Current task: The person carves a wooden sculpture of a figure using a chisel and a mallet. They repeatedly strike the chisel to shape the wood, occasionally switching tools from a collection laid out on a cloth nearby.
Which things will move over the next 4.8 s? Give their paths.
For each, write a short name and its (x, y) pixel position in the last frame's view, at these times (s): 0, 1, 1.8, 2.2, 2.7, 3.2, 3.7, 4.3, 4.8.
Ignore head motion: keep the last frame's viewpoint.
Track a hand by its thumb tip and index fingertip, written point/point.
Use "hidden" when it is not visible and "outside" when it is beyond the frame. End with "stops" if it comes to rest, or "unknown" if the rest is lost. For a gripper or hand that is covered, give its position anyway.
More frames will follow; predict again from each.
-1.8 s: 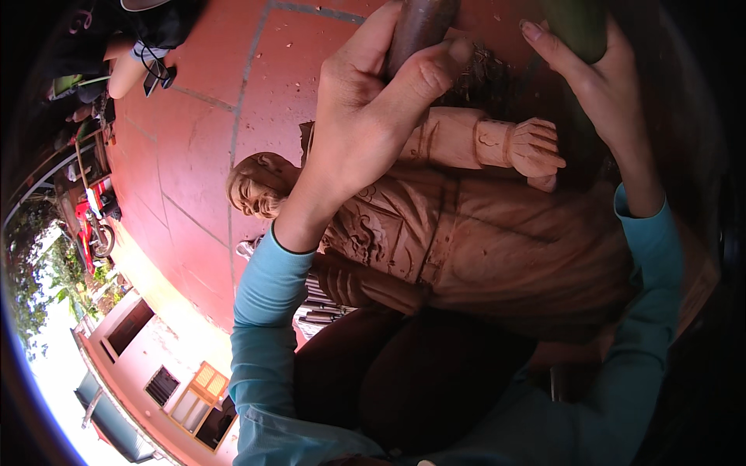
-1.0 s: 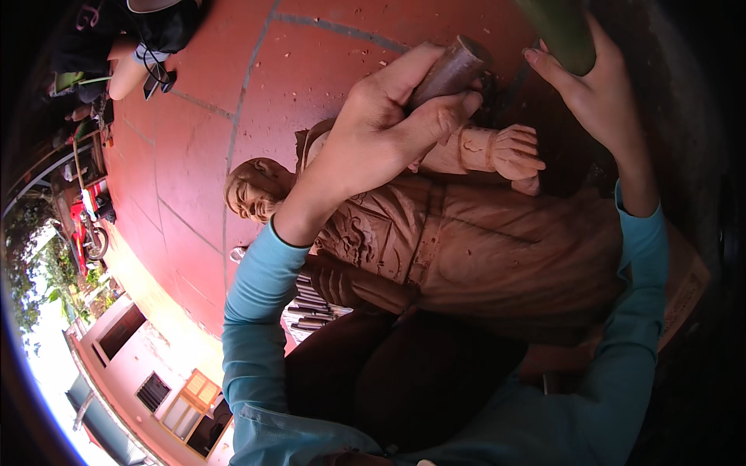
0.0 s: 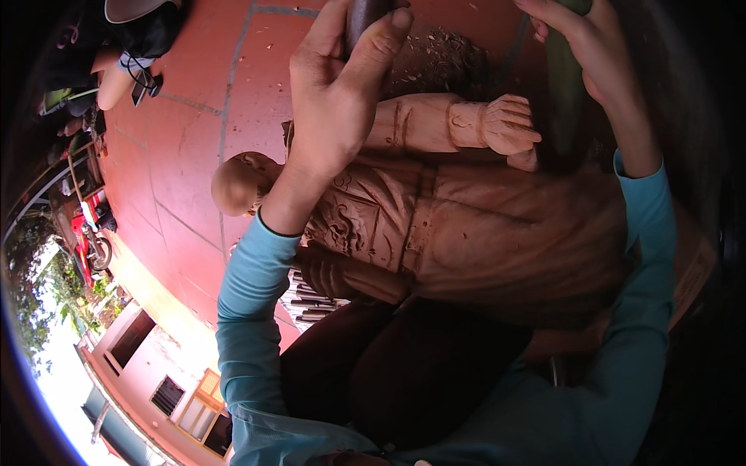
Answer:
wood-handled chisel: (361, 29) (384, 35) (337, 67) (320, 67) (315, 67) (327, 64) (330, 66) (343, 35) (329, 54)
green club mallet: (565, 47) (551, 30) (544, 23) (541, 23) (540, 24) (541, 22) (544, 21) (553, 38) (561, 53)
left hand: (389, 17)/(390, 13) (430, 29)/outside outside (327, 3)/outside (326, 4)/outside (349, 1)/outside outside (381, 3)/outside (352, 6)/(355, 6)
right hand: outside (518, 9)/outside (504, 18)/outside (503, 15)/outside (501, 22)/outside (498, 14)/outside (498, 14)/outside (518, 5)/outside outside

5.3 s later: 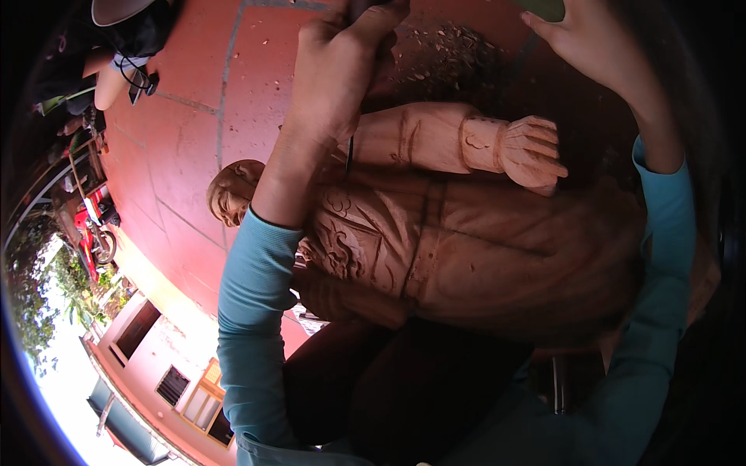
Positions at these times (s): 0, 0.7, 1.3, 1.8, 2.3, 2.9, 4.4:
wood-handled chisel: (358, 64) (285, 82) (285, 81) (322, 59) (301, 77) hidden (415, 84)
green club mallet: (544, 9) (545, 1) (550, 3) hidden hidden (552, 3) outside
left hand: (384, 4)/(386, 7) (252, 10)/(284, 0) (260, 9)/outside outside (305, 0)/(309, 4) outside (463, 22)/(423, 17)
right hand: (523, 13)/outside (517, 12)/outside (520, 3)/outside outside outside (537, 45)/(537, 6) (543, 36)/(546, 10)

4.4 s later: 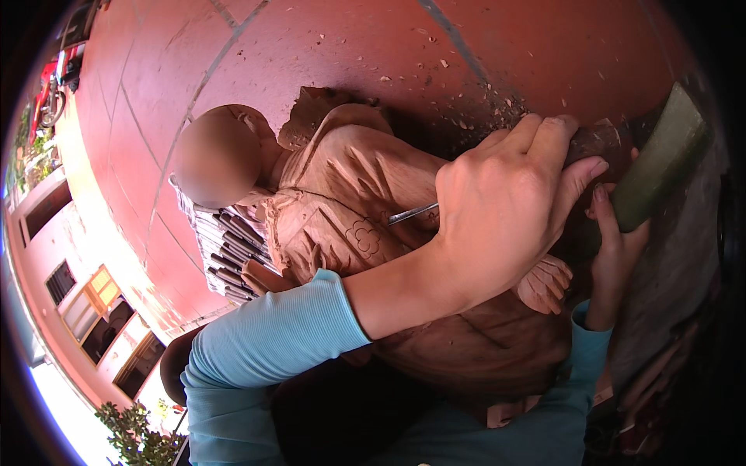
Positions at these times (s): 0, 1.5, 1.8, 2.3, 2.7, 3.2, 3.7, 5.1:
wood-handled chisel: (507, 177) (503, 208) (505, 205) (505, 190) (504, 187) (506, 191) (495, 171) (538, 271)
green club mallet: (653, 175) (655, 162) (656, 161) (656, 164) (672, 187) (673, 200) (650, 163) (658, 150)
left hand: (586, 172)/(561, 135) (591, 216)/(580, 165) (593, 211)/(579, 157) (587, 181)/(566, 135) (581, 173)/(560, 131) (589, 181)/(569, 133) (584, 150)/(557, 108) (603, 303)/(611, 237)
right hand: (601, 187)/(615, 167) (605, 192)/(622, 169) (605, 188)/(620, 172) (602, 188)/(617, 179) (626, 189)/(648, 151) (642, 188)/(660, 152) (623, 211)/(641, 173) (617, 196)/(635, 169)

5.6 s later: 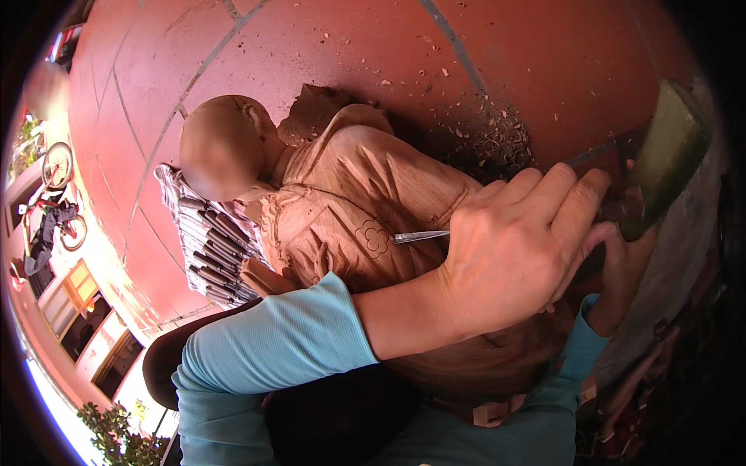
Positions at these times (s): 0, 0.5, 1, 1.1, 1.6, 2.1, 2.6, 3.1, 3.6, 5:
wood-handled chisel: (513, 221) (515, 214) (508, 194) (514, 191) (513, 200) (518, 222) (522, 243) (520, 241) (508, 216) (542, 193)
green club mallet: (659, 172) (660, 173) (648, 172) (666, 202) (660, 192) (659, 187) (669, 187) (682, 193) (701, 236) (684, 181)
left hand: (591, 233)/(588, 176) (595, 218)/(587, 159) (578, 182)/(564, 127) (582, 184)/(570, 129) (592, 181)/(565, 151) (603, 235)/(576, 195) (596, 265)/(597, 198) (597, 262)/(597, 193) (612, 210)/(593, 135) (619, 217)/(589, 160)
right hand: (606, 207)/(621, 175) (606, 202)/(628, 165) (612, 207)/(630, 172) (617, 209)/(634, 175) (616, 193)/(636, 163) (613, 218)/(629, 197) (613, 213)/(622, 194) (625, 215)/(626, 196) (670, 220)/(690, 187) (665, 215)/(698, 196)

